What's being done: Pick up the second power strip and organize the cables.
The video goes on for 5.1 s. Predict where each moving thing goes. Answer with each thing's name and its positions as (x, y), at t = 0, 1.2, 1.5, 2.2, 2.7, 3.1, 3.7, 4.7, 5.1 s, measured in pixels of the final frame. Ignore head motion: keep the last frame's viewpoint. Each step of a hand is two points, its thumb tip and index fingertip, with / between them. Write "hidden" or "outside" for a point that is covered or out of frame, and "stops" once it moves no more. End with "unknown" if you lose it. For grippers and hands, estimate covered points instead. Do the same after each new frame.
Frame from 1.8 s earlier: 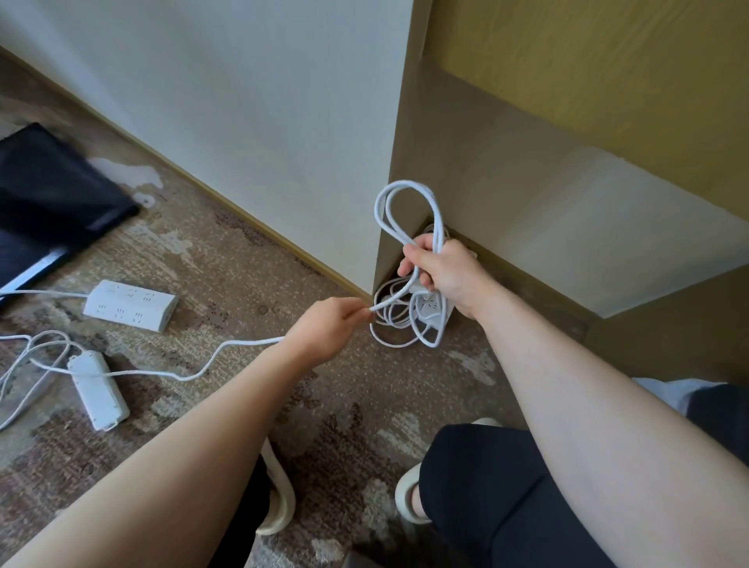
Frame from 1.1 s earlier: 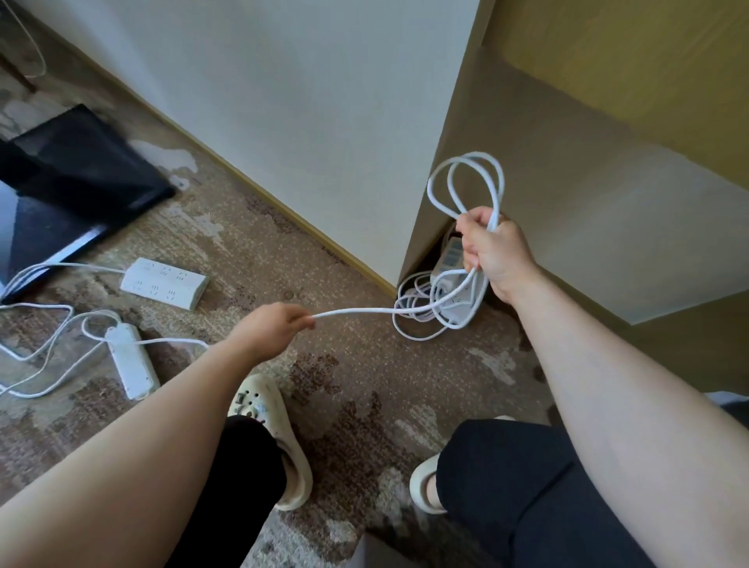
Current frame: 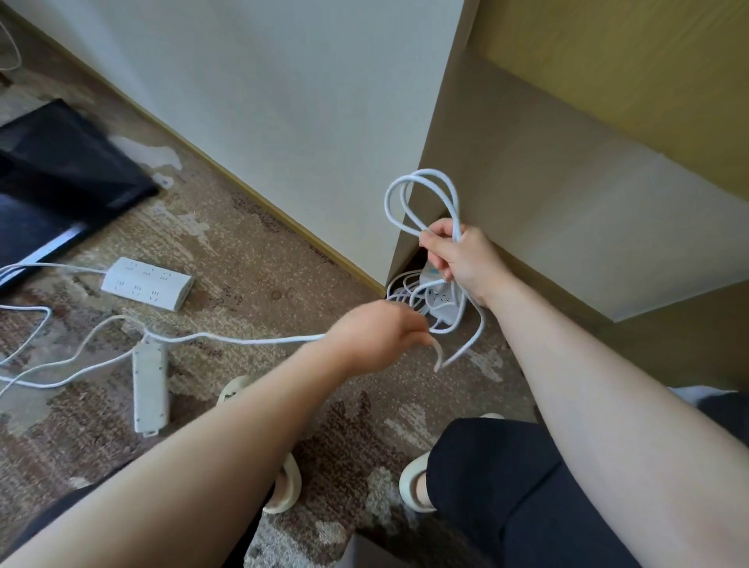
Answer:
long white power cable: (442, 258) (427, 269) (422, 278) (425, 272) (438, 255) (460, 250) (429, 249) (418, 251) (408, 257)
left hand: (428, 334)/(414, 346) (355, 272)/(359, 287) (367, 269)/(362, 286) (324, 287)/(323, 304) (319, 248)/(324, 269) (263, 302)/(270, 315) (324, 309)/(336, 317) (366, 287)/(380, 285) (387, 315)/(399, 306)
right hand: (421, 234)/(424, 245) (408, 252)/(410, 264) (401, 258)/(405, 271) (394, 272)/(415, 270) (425, 226)/(429, 251) (458, 215)/(456, 245) (422, 216)/(418, 247) (423, 214)/(408, 254) (414, 221)/(389, 259)

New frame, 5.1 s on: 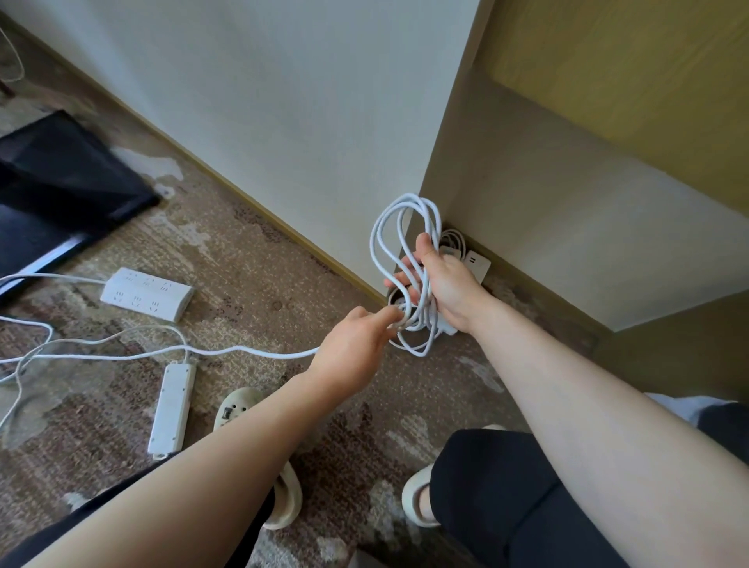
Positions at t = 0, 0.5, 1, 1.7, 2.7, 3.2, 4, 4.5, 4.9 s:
long white power cable: (413, 269) (415, 269) (430, 259) (409, 293) (445, 283) (423, 285) (477, 258) (444, 282) (412, 295)
left hand: (392, 328)/(404, 319) (396, 328)/(397, 332) (386, 329)/(381, 344) (395, 258)/(363, 259) (386, 344)/(380, 352) (346, 330)/(347, 337) (273, 346)/(280, 357) (425, 327)/(416, 336) (404, 313)/(397, 326)
right hand: (419, 234)/(394, 271) (399, 247)/(388, 256) (398, 247)/(416, 257) (386, 291)/(398, 291) (413, 269)/(439, 273) (420, 285)/(412, 272) (475, 251)/(467, 246) (437, 277)/(427, 265) (406, 287)/(395, 279)

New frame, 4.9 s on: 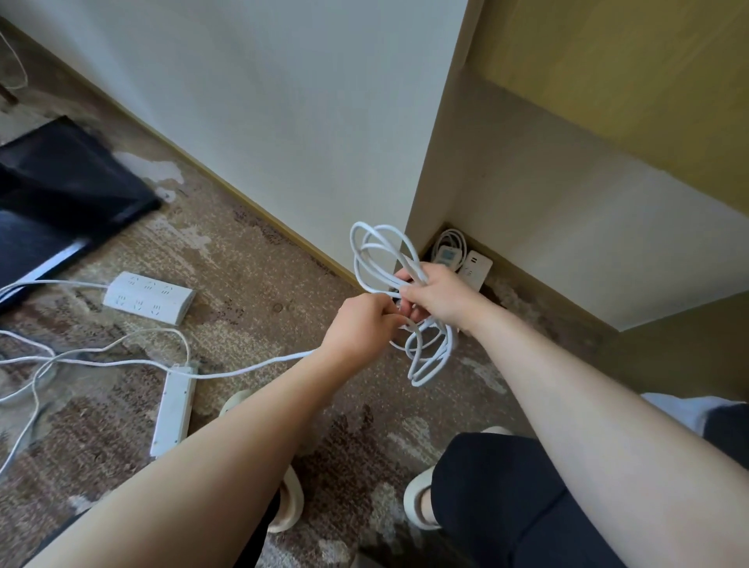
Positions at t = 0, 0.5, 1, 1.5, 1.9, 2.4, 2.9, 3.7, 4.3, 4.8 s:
long white power cable: (410, 297) (407, 302) (409, 313) (441, 291) (457, 274) (466, 271) (464, 270) (430, 281) (429, 275) (435, 267)
left hand: (402, 316)/(393, 329) (404, 306)/(379, 308) (364, 297)/(362, 312) (280, 308)/(277, 329) (314, 301)/(320, 320) (313, 253)/(330, 256) (377, 320)/(378, 334) (392, 291)/(406, 296) (414, 290)/(420, 304) (417, 288)/(426, 307)
right hand: (403, 290)/(393, 281) (393, 292)/(387, 295) (368, 308)/(377, 310) (418, 267)/(428, 283) (446, 245)/(447, 257) (460, 238)/(464, 255) (462, 242)/(464, 251) (405, 256)/(416, 267) (407, 275)/(416, 281) (410, 266)/(421, 273)

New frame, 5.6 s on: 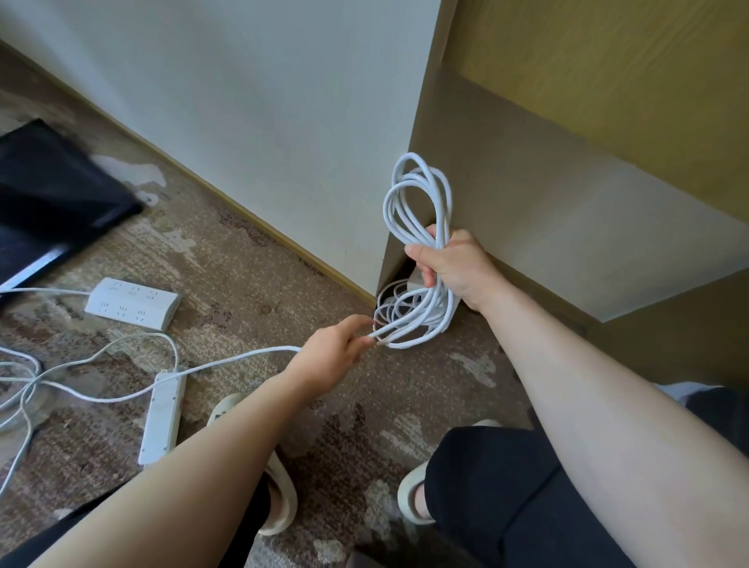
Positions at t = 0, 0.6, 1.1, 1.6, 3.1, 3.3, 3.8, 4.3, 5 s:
long white power cable: (427, 255) (435, 279) (470, 261) (420, 277) (438, 277) (453, 275) (459, 273) (421, 274) (413, 272)
left hand: (370, 335)/(376, 327) (331, 340)/(315, 355) (273, 348)/(278, 361) (429, 322)/(415, 336) (287, 304)/(290, 320) (250, 303)/(255, 326) (295, 284)/(298, 297) (382, 294)/(386, 306) (400, 305)/(399, 317)
right hand: (410, 248)/(421, 251) (415, 266)/(420, 270) (456, 249)/(464, 253) (403, 275)/(410, 278) (414, 259)/(424, 271) (431, 245)/(440, 262) (440, 241)/(448, 257) (397, 258)/(406, 271) (398, 284)/(401, 278)

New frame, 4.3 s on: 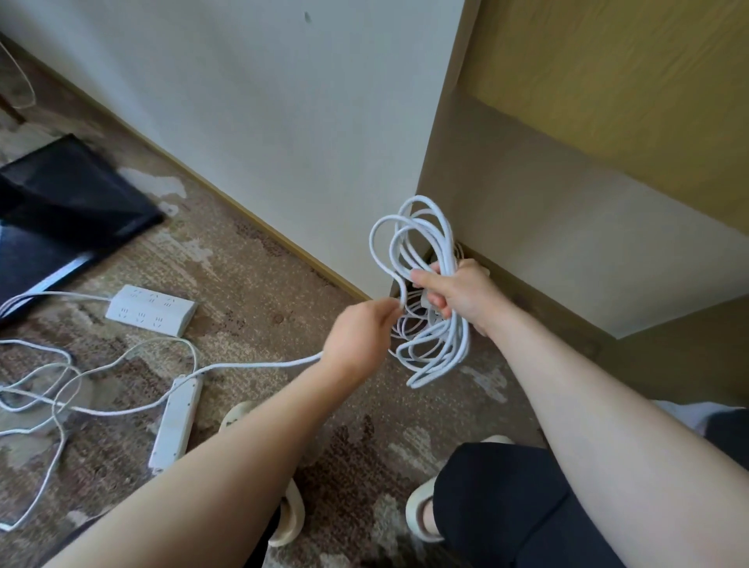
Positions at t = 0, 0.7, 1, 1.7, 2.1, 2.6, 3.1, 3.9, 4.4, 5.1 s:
long white power cable: (433, 287) (425, 284) (432, 278) (437, 277) (445, 287) (464, 280) (441, 281) (418, 314) (423, 312) (430, 301)
left hand: (395, 306)/(398, 318) (412, 317)/(411, 329) (383, 334)/(373, 355) (342, 357)/(339, 369) (330, 356)/(320, 373) (289, 340)/(295, 353) (442, 338)/(426, 347) (404, 303)/(393, 309) (397, 301)/(395, 307) (350, 278)/(361, 295)
right hand: (410, 271)/(418, 283) (411, 296)/(413, 291) (423, 293)/(425, 292) (420, 275)/(430, 272) (430, 290)/(436, 282) (458, 281)/(459, 276) (425, 283)/(425, 273) (397, 285)/(401, 312) (402, 306)/(402, 303) (414, 289)/(421, 292)

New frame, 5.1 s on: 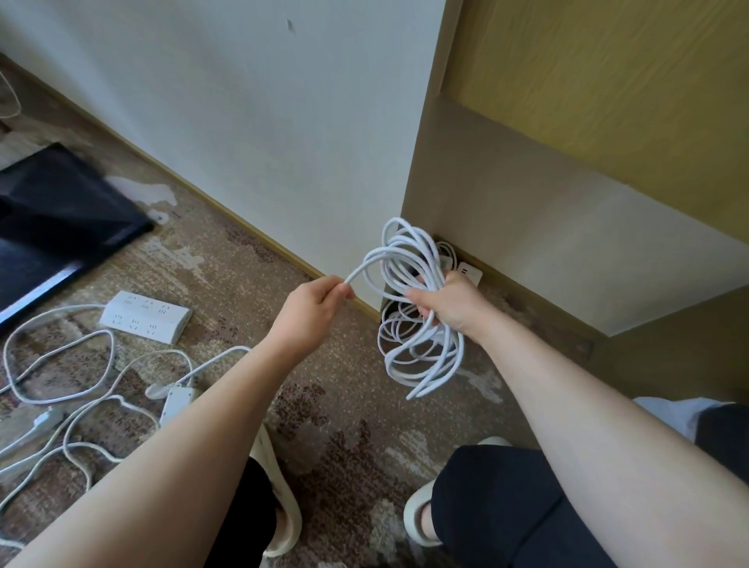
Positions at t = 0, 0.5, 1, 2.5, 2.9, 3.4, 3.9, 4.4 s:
long white power cable: (421, 305) (454, 296) (429, 288) (447, 273) (427, 283) (479, 270) (436, 303) (485, 285)
left hand: (341, 284)/(352, 300) (268, 319)/(279, 332) (332, 309)/(343, 325) (340, 331)/(338, 347) (364, 348)/(357, 365) (310, 339)/(314, 354) (356, 346)/(342, 359) (294, 352)/(303, 363)
right hand: (406, 293)/(413, 296) (442, 265)/(450, 278) (420, 274)/(425, 280) (430, 269)/(428, 260) (413, 279)/(409, 270) (464, 263)/(468, 255) (421, 294)/(429, 295) (477, 274)/(481, 271)

